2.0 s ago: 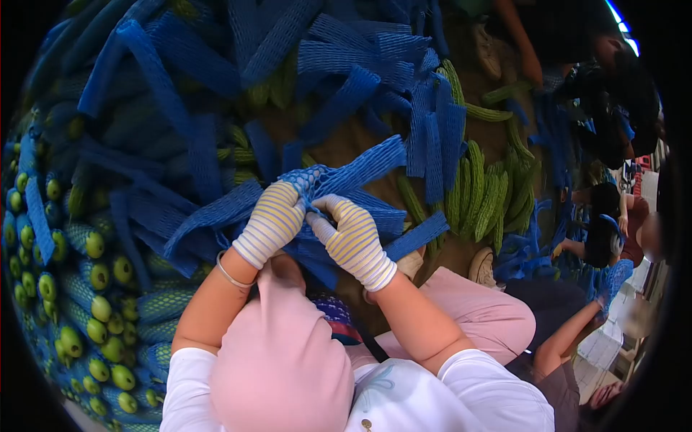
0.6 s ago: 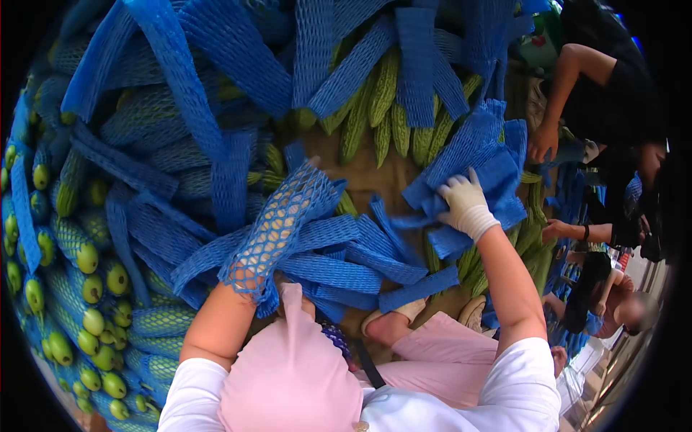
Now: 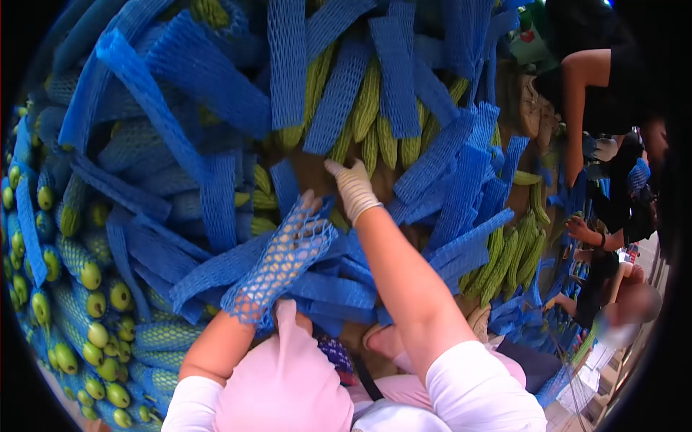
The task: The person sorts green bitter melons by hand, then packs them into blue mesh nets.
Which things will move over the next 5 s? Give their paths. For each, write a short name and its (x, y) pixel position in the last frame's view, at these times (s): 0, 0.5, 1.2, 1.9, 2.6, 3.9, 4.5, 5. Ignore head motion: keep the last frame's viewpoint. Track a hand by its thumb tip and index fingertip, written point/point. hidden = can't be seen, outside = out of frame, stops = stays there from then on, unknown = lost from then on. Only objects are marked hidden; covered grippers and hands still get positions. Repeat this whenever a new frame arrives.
blue foam mesh net: (281, 259) (281, 276) (314, 227) (386, 260) (354, 244) stops
green bitter melon: (367, 99) (373, 114) (320, 220) (379, 241) (348, 237) stops
blue foam mesh net: hidden hidden hidden hidden (339, 309) (332, 273) (297, 252) (290, 218)
left hand: (305, 211)/(299, 203) (332, 266)/(311, 207) (302, 274)/(307, 240) (326, 257)/(334, 235) (348, 336)/(342, 282) (321, 302)/(333, 277) (314, 253)/(321, 230) (340, 189)/(343, 165)
right hand: (325, 161)/(347, 158) (379, 130)/(362, 136) (354, 156)/(354, 156) (391, 281)/(389, 242) (353, 336)/(340, 277) (343, 287)/(345, 270) (285, 319)/(280, 309) (335, 228)/(326, 221)

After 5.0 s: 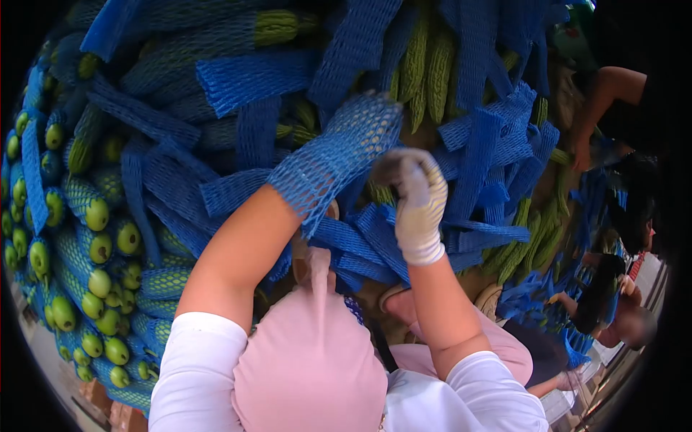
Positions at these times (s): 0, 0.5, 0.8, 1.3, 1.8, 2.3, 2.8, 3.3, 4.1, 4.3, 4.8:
blue foam mesh net: (335, 157) (320, 187) (330, 212) (331, 229) (356, 127) (391, 220) (393, 243) (395, 220) stops
green bitter melon: (413, 59) (392, 73) (399, 66) (382, 122) (358, 137) (398, 176) (396, 199) (387, 208) (386, 217) stops
blue foam mesh net: hidden hidden hidden hidden hidden hidden hidden hidden (373, 88) (427, 105) (379, 168)
left hand: (394, 131)/(399, 108) (375, 158)/(373, 124) (385, 161)/(368, 121) (363, 201)/(351, 165) (359, 183)/(357, 168) (341, 209)/(349, 201) (363, 192)/(362, 187) (314, 164)/(316, 159) (353, 158)/(341, 116) (385, 194)/(373, 139) (399, 209)/(389, 174)
right hand: (393, 168)/(383, 161) (379, 104)/(391, 105) (399, 92)/(380, 89) (382, 184)/(376, 184) (393, 81)/(401, 77) (399, 221)/(383, 177) (409, 274)/(388, 197) (413, 267)/(410, 211) (378, 140)/(384, 125) (434, 142)/(424, 135) (363, 243)/(372, 184)

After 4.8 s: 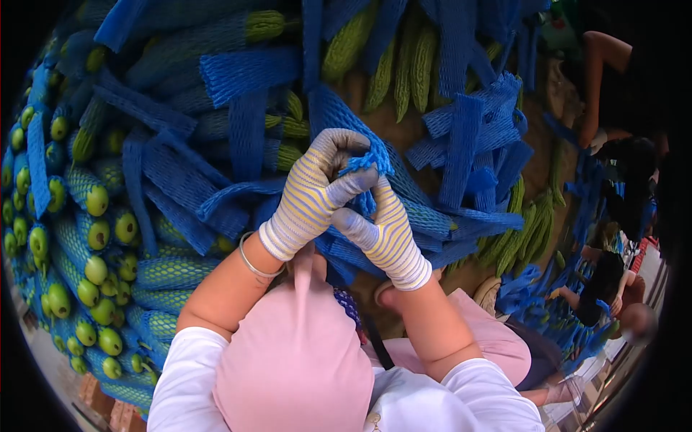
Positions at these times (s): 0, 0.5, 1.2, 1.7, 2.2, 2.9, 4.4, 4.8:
blue foam mesh net: (355, 140) (363, 148) (359, 148) (357, 149) (352, 163) (348, 181) (359, 146) (320, 143)
left hand: (374, 176)/(365, 146) (356, 170)/(366, 131) (347, 177)/(351, 130) (349, 187)/(346, 133) (343, 174)/(341, 127) (336, 184)/(343, 133) (335, 174)/(338, 153) (335, 139)/(342, 114)
right hand: (342, 210)/(352, 160) (374, 186)/(365, 153) (395, 174)/(375, 161) (385, 185)/(371, 177) (396, 173)/(383, 160) (363, 205)/(360, 148) (328, 199)/(325, 188) (298, 216)/(295, 197)

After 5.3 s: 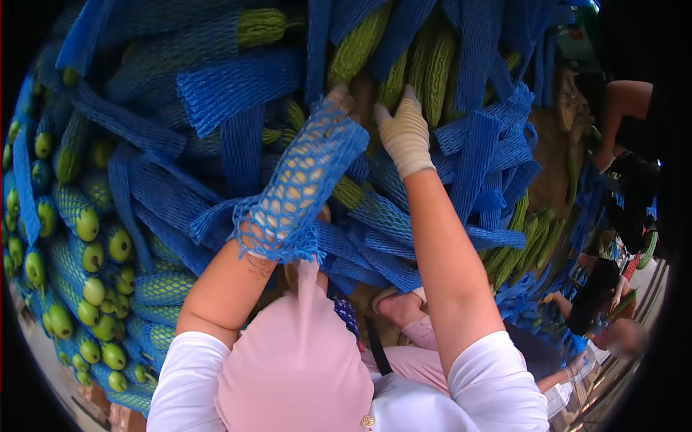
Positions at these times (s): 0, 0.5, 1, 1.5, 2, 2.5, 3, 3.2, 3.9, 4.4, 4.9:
blue foam mesh net: (299, 184) (320, 222) (362, 137) (436, 204) (425, 190) stops
green bitter melon: (393, 81) (375, 134) (360, 143) (436, 188) (420, 184) stops
blue foam mesh net: hidden hidden hidden (384, 253) (360, 252) (386, 261) (385, 308) (381, 277) (409, 246) (361, 246) (312, 202)
left hand: (332, 116)/(341, 100) (377, 201)/(352, 138) (348, 191)/(357, 148) (347, 269)/(357, 244) (339, 251)/(341, 238) (324, 266)/(334, 234) (368, 303)/(380, 293) (335, 274)/(350, 265) (344, 242)/(366, 214) (349, 243)/(365, 209) (342, 167)/(347, 126)
right hand: (382, 105)/(407, 89) (379, 163)/(361, 158) (405, 64)/(404, 69) (439, 200)/(429, 175) (373, 265)/(372, 233) (405, 261)/(400, 245) (360, 320)/(392, 236) (404, 270)/(407, 233) (355, 260)/(356, 250) (313, 301)/(313, 283) (276, 301)/(274, 283)

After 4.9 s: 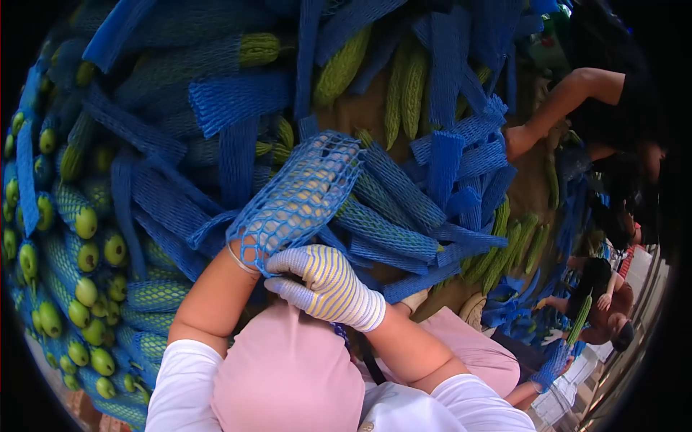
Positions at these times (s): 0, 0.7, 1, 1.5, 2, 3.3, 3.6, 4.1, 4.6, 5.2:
blue foam mesh net: (301, 197) (276, 217) (286, 242) (295, 228) (361, 186) (404, 221) stops
green bitter melon: (341, 67) (370, 75) (355, 153) (331, 175) (362, 186) (399, 219) stops
blue foam mesh net: hidden hidden hidden hidden hidden (345, 260) (344, 265) (385, 247) (354, 242) (346, 255)
left hand: (326, 171)/(331, 137) (329, 197)/(304, 143) (358, 237)/(332, 165) (319, 236)/(313, 191) (317, 279)/(328, 237) (290, 232)/(300, 218) (297, 232)/(308, 217) (348, 264)/(346, 233) (340, 275)/(349, 240) (315, 267)/(331, 236)
right hand: (268, 292)/(266, 275) (348, 89)/(359, 85) (354, 192)/(335, 178) (356, 130)/(352, 131) (416, 144)/(381, 140) (392, 274)/(382, 245) (387, 278)/(378, 259) (367, 264)/(365, 254) (342, 281)/(358, 230) (367, 243)/(357, 223)

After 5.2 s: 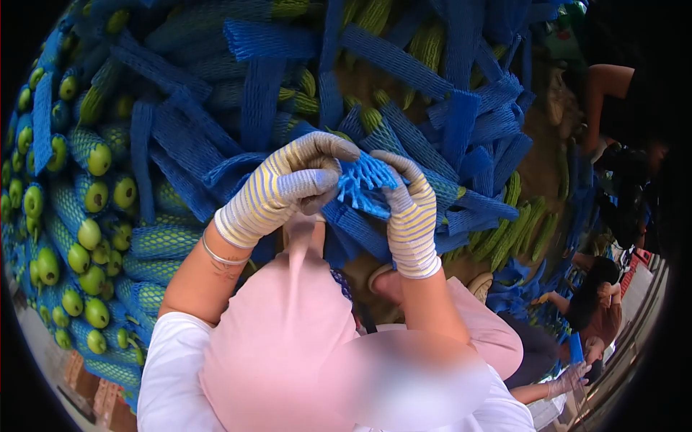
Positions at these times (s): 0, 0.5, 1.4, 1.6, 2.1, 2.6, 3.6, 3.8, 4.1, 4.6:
blue foam mesh net: (364, 178) (355, 113) (379, 148) (354, 137) (349, 152) (335, 132) (325, 140) (322, 158) (322, 168) (306, 177)
green bitter melon: (430, 49) (430, 49) (430, 49) (430, 49) (430, 49) (430, 49) (430, 49) (429, 46) (426, 50) (369, 92)
left hand: (335, 178)/(352, 154) (356, 171)/(361, 150) (326, 163)/(341, 149) (303, 146)/(320, 127) (331, 159)/(336, 138) (344, 127)/(357, 96) (367, 124)/(359, 80) (368, 132)/(357, 96) (353, 119)/(383, 120) (361, 140)/(347, 103)
right hand: (385, 171)/(376, 155) (384, 139)/(386, 126) (343, 187)/(343, 175) (329, 204)/(328, 191) (318, 209)/(314, 201) (316, 194)/(307, 187) (423, 83)/(437, 68) (414, 72)/(442, 61) (419, 73)/(440, 66) (366, 136)/(355, 127)

